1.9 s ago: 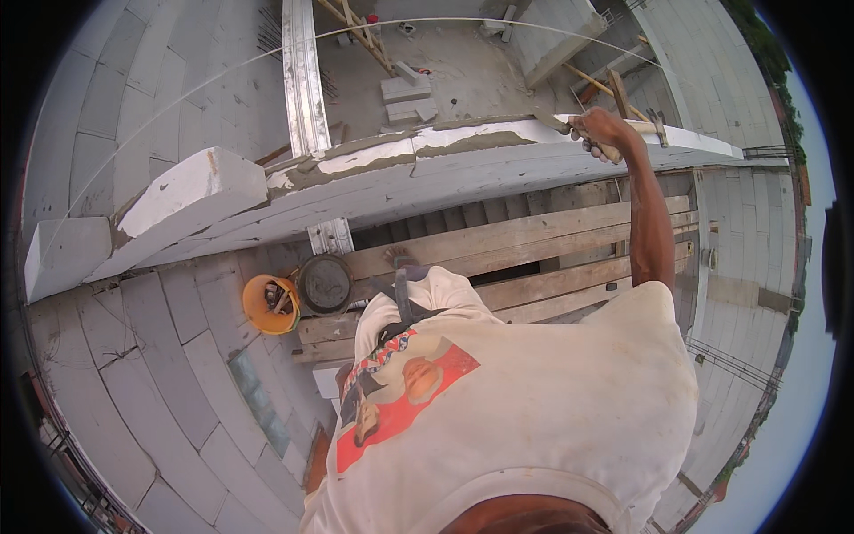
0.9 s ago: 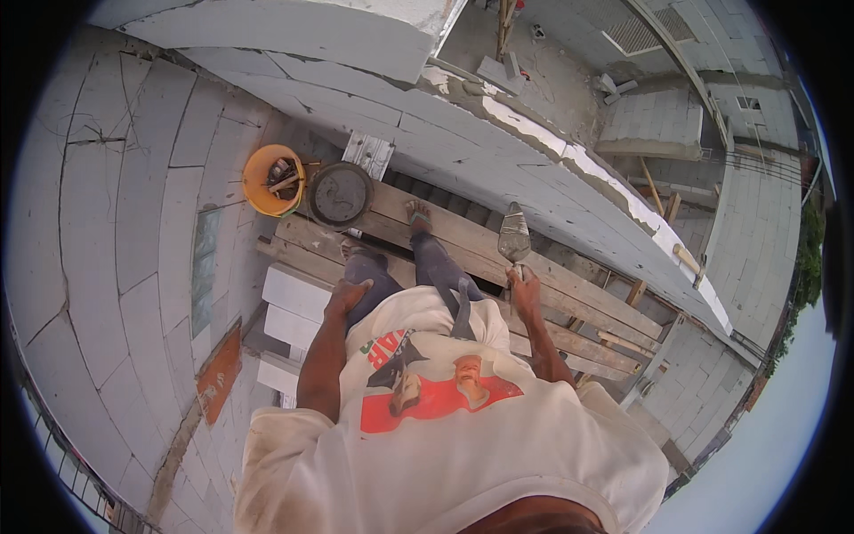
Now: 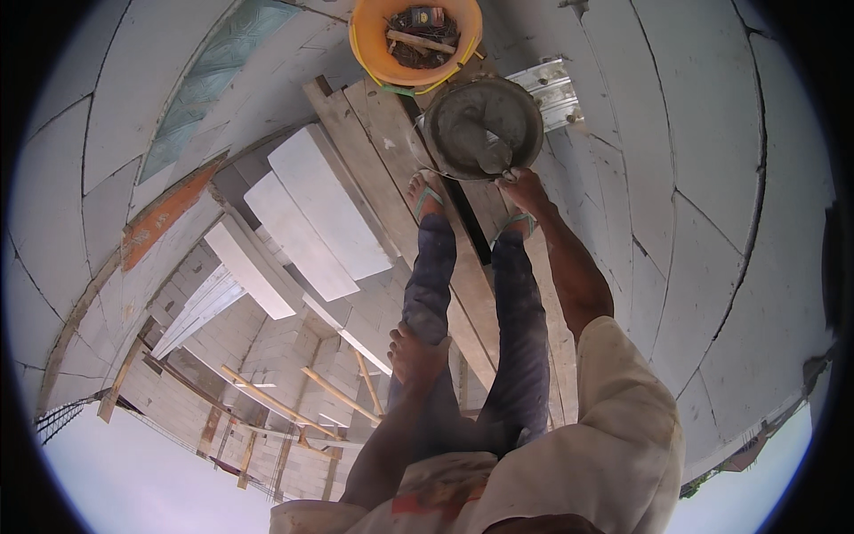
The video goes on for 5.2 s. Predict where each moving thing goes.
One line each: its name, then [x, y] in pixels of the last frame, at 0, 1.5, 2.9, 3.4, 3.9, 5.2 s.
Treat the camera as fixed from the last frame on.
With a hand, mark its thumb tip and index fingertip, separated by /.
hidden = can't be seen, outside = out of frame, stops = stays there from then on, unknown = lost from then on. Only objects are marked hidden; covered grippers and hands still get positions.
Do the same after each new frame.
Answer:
pointed trowel with wooden handle: [495, 155] [702, 488] [802, 400] [762, 332] hidden [677, 467]
left hand: [446, 341]/[401, 326] [473, 278]/[458, 239] [326, 277]/[322, 273] [356, 320]/[335, 283] [341, 346]/[329, 324] [393, 290]/[385, 262]
right hand: [496, 180]/[506, 177] [675, 449]/[682, 433] unknown

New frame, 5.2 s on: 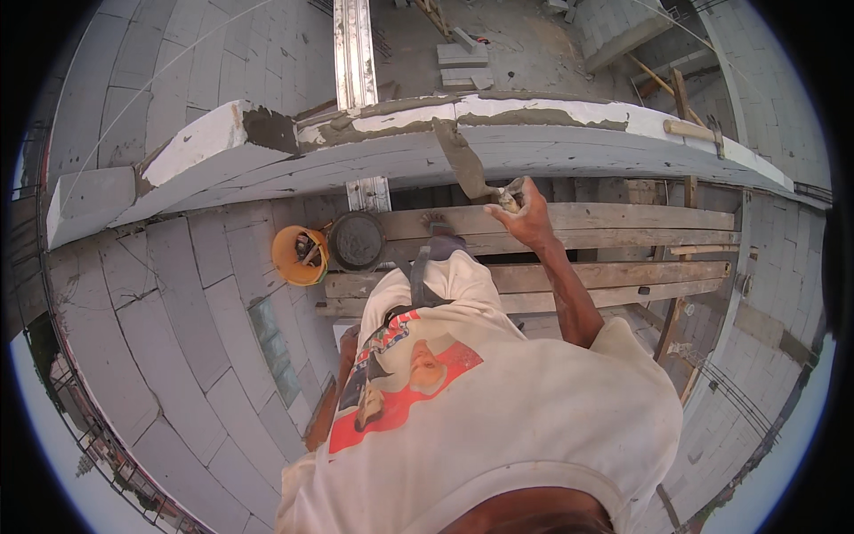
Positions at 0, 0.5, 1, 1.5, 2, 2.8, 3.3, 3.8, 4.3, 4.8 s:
pointed trowel with wooden handle: [474, 180] [482, 146] [456, 209] [392, 225] [354, 221] stops
white aerated concrete block: [344, 335] [344, 335] [344, 335] [344, 335] [344, 335] [344, 335] [369, 354] [363, 353] [349, 365] [339, 372]
left hand: [366, 327]/[362, 323] [341, 279]/[335, 273] [378, 341]/[379, 342] [438, 313]/[427, 331] [441, 309]/[433, 322] [448, 338]/[462, 330] [446, 337]/[448, 326] [446, 325]/[460, 314] [408, 327]/[408, 353] [425, 335]/[428, 350]
right hand: [487, 207]/[509, 193] [447, 170]/[458, 176] [464, 232]/[471, 226] [433, 227]/[434, 214] [387, 216]/[384, 202] [411, 265]/[407, 259] [342, 325]/[326, 321] [342, 321]/[327, 316] [352, 346]/[339, 348] [384, 309]/[369, 308]

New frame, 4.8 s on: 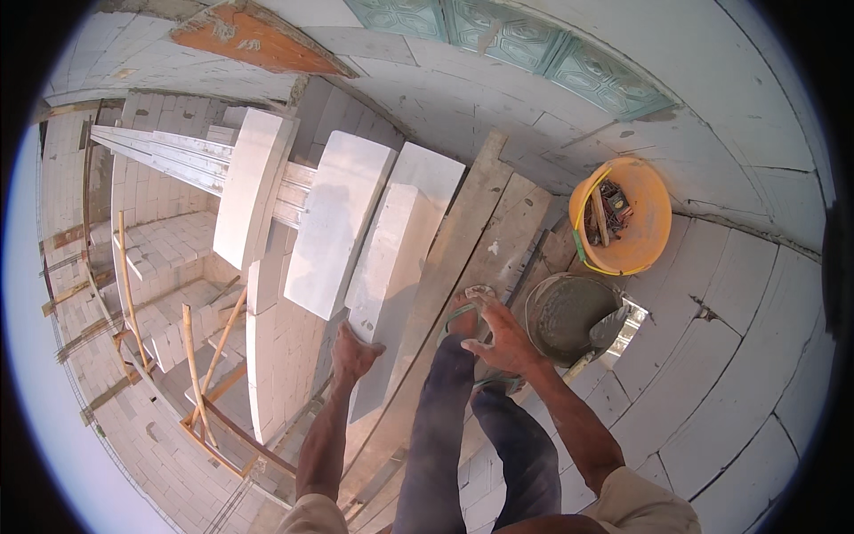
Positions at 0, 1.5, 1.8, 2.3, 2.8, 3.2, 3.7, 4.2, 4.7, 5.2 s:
white aerated concrete block: [390, 278] outside hidden hidden hidden hidden hidden hidden hidden hidden
left hand: [380, 349]/[350, 330] outside outside unknown
right hand: [465, 345]/[475, 302] outside outside unknown

